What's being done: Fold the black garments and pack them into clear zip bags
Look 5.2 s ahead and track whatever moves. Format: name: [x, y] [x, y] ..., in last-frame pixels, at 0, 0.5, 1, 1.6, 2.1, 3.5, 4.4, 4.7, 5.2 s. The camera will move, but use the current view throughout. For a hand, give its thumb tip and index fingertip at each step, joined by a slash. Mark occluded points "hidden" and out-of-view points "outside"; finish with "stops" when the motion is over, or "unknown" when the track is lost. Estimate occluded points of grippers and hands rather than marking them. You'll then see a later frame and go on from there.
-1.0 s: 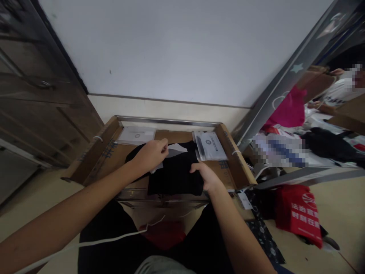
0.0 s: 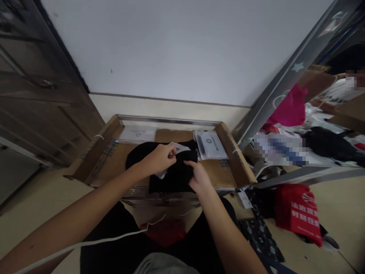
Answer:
clear zip bag: [173, 155] [177, 147] [174, 149] [168, 160] [168, 161] [176, 159] [170, 150] [168, 153] [172, 158]
small folded black garment: [185, 165] [187, 158] [180, 159] [176, 154] [174, 158] [177, 160] [171, 152] [168, 155] [172, 159]
left hand: [173, 158]/[175, 157] [178, 156]/[179, 156] [180, 156]/[180, 157] [170, 145]/[169, 145] [168, 147]/[168, 146] [172, 156]/[175, 156] [156, 138]/[156, 138] [149, 143]/[150, 146] [153, 144]/[153, 148]
right hand: [183, 161]/[184, 157] [184, 154]/[185, 150] [178, 154]/[179, 149] [179, 153]/[178, 152] [186, 160]/[186, 143] [191, 145]/[188, 147] [184, 143]/[188, 136] [182, 140]/[182, 138] [189, 142]/[189, 142]

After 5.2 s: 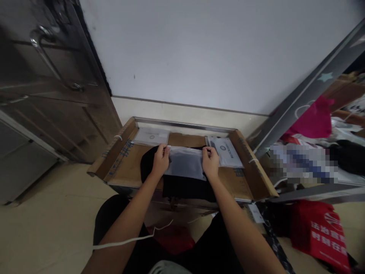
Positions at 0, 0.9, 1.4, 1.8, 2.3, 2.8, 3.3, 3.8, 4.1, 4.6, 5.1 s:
left hand: [168, 148]/[168, 152] [170, 149]/[171, 154] [172, 151]/[173, 155] [174, 148]/[176, 152] [167, 146]/[170, 148] [176, 151]/[178, 143] [187, 162]/[188, 162] [171, 154]/[175, 153] [172, 156]/[175, 150] [173, 156]/[174, 153] [174, 159]/[176, 154]
right hand: [204, 148]/[203, 148] [173, 146]/[169, 149] [177, 149]/[175, 150] [182, 147]/[179, 149] [194, 151]/[192, 154] [190, 153]/[188, 155] [192, 161]/[192, 164] [198, 161]/[196, 161] [195, 161]/[189, 161] [190, 165]/[184, 165] [188, 159]/[180, 163]

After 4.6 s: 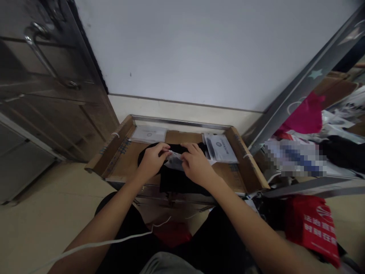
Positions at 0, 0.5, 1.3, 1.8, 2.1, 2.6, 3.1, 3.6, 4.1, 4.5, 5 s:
clear zip bag: [179, 161] [178, 162] [179, 164] [178, 162] [179, 162] [176, 163] [177, 158] [181, 149] [182, 158] stops
small folded black garment: [179, 163] [178, 164] [179, 165] [179, 164] [179, 164] [176, 164] [177, 159] [182, 149] [182, 159] stops
left hand: [169, 152]/[170, 149] [170, 155]/[172, 150] [170, 154]/[170, 156] [169, 153]/[168, 154] [166, 152]/[165, 152] [167, 153]/[168, 155] [160, 145]/[161, 148] [160, 150]/[160, 153] [181, 152]/[183, 150] [180, 154]/[183, 147] [182, 157]/[183, 145]
right hand: [185, 160]/[180, 161] [184, 154]/[176, 159] [175, 155]/[170, 157] [178, 156]/[174, 161] [185, 156]/[181, 161] [172, 153]/[170, 154] [187, 151]/[185, 155] [205, 158]/[200, 157] [186, 153]/[182, 146] [183, 155]/[182, 147] [186, 155]/[187, 147]

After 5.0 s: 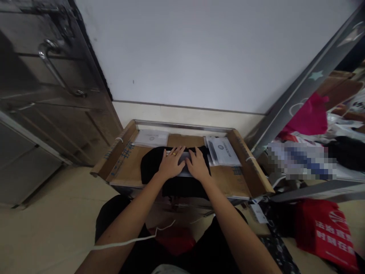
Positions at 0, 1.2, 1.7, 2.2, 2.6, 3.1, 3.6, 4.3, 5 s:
clear zip bag: [184, 164] [183, 167] [185, 176] [222, 148] [220, 148] [222, 149] stops
small folded black garment: [184, 164] [184, 167] [185, 177] [221, 146] [218, 147] [220, 148] stops
left hand: [184, 160]/[185, 148] [164, 155]/[164, 147] [163, 152]/[165, 150] [167, 159]/[170, 155] [166, 158]/[170, 155] [167, 159]/[170, 155] [163, 160]/[167, 156] [143, 162]/[136, 162] unknown
right hand: [188, 158]/[189, 150] [179, 156]/[185, 157] [185, 162]/[186, 163] [230, 139]/[228, 141] [215, 142]/[216, 135] [212, 149]/[215, 140] [196, 155]/[192, 153] stops

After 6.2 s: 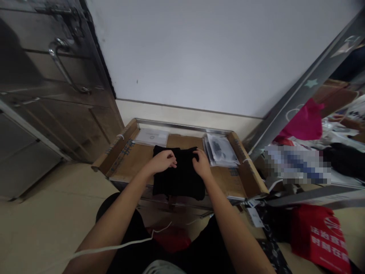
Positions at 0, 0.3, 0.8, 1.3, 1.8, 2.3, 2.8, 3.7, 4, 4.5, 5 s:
black garment: [180, 173] [178, 172] [179, 171] [179, 169] [176, 158] [177, 167] [176, 167] [171, 162] [179, 163] [180, 164] [184, 165]
left hand: [176, 159]/[174, 160] [157, 149]/[155, 150] [163, 153]/[165, 151] [164, 148]/[165, 146] [158, 147]/[156, 145] [150, 174]/[155, 171] [159, 162]/[157, 158] [150, 154]/[158, 143] [170, 150]/[177, 146] [175, 154]/[172, 153] [179, 158]/[181, 157]
right hand: [195, 158]/[192, 153] [194, 157]/[193, 150] [190, 154]/[185, 150] [196, 148]/[191, 143] [199, 147]/[195, 146] [203, 175]/[199, 176] [190, 169]/[183, 163] [189, 164]/[189, 157] [195, 163]/[193, 157] [196, 163]/[194, 157] [197, 160]/[196, 155]

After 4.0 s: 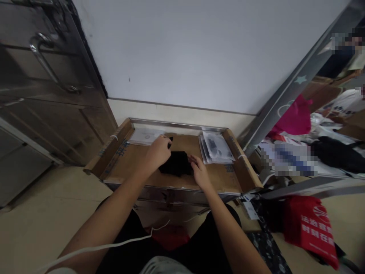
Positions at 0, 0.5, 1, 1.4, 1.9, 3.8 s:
black garment: [175, 162] [177, 162] [181, 163] [182, 159] [183, 160] [166, 162]
left hand: [166, 149]/[173, 144] [171, 153]/[169, 152] [175, 157]/[177, 156] [177, 154]/[174, 147] [179, 160]/[181, 154] [146, 148]/[143, 146]
right hand: [191, 162]/[189, 155] [192, 161]/[191, 155] [194, 158]/[192, 153] [193, 149]/[179, 151] [192, 150]/[181, 149] [188, 159]/[193, 159]

